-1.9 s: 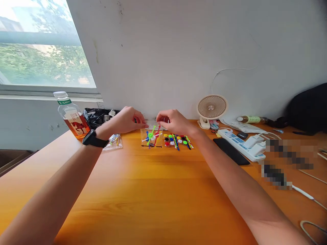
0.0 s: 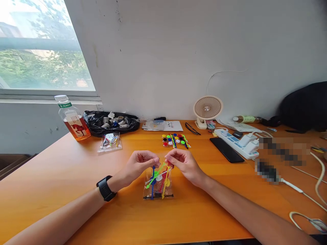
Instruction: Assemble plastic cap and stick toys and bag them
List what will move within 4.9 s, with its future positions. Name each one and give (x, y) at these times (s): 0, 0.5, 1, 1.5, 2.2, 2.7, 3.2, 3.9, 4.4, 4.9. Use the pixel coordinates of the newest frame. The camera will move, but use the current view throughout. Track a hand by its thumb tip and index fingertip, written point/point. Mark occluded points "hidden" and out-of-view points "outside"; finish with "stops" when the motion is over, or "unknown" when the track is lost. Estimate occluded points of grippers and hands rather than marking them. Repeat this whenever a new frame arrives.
left hand: (161, 160)/(158, 163) (156, 157)/(157, 154) (153, 155)/(155, 156) (157, 159)/(155, 154) (153, 157)/(154, 158) (155, 159)/(156, 155) (153, 157)/(154, 156) (159, 161)/(161, 158) (160, 165)/(160, 170) (156, 158)/(155, 164)
right hand: (167, 158)/(167, 160) (169, 156)/(167, 154) (172, 156)/(167, 159) (166, 158)/(167, 159) (171, 157)/(167, 157) (167, 158)/(165, 157) (169, 156)/(167, 156) (165, 160)/(164, 164) (164, 168)/(163, 171) (167, 163)/(170, 166)

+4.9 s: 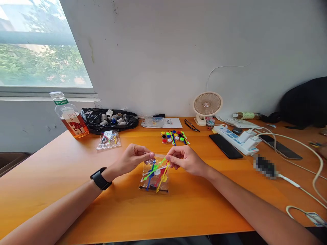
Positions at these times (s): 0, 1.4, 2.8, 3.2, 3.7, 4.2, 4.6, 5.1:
clear plastic bag of colorful toys: (155, 175) (108, 136) (102, 140) stops
white plastic cap: (169, 140) (169, 140) (169, 140) (169, 140) (169, 140) (167, 147) (165, 155) (160, 156)
white plastic stick: (172, 137) (172, 137) (172, 137) (172, 137) (172, 137) (167, 148) (164, 149) (161, 150)
left hand: (154, 155)/(153, 161) (126, 141)/(124, 141) (160, 151)/(165, 141) (162, 152)/(168, 140) (162, 152)/(166, 137) (163, 147)/(162, 151) (164, 151)/(156, 156) (157, 145)/(150, 149)
right hand: (165, 159)/(169, 162) (162, 168)/(166, 175) (164, 157)/(167, 146) (165, 156)/(168, 145) (168, 151)/(172, 137) (170, 148)/(166, 144) (168, 150)/(166, 141) (165, 155)/(162, 146)

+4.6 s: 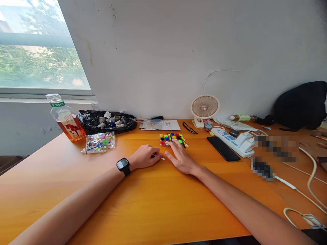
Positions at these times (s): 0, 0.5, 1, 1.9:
white plastic stick: (163, 152) (159, 153) (166, 154) (157, 162)
left hand: (162, 155)/(155, 159) (156, 148)/(148, 152) (162, 153)/(157, 159) (157, 163)/(158, 164)
right hand: (167, 153)/(165, 144) (164, 158)/(161, 149) (164, 156)/(162, 154) (162, 163)/(161, 165)

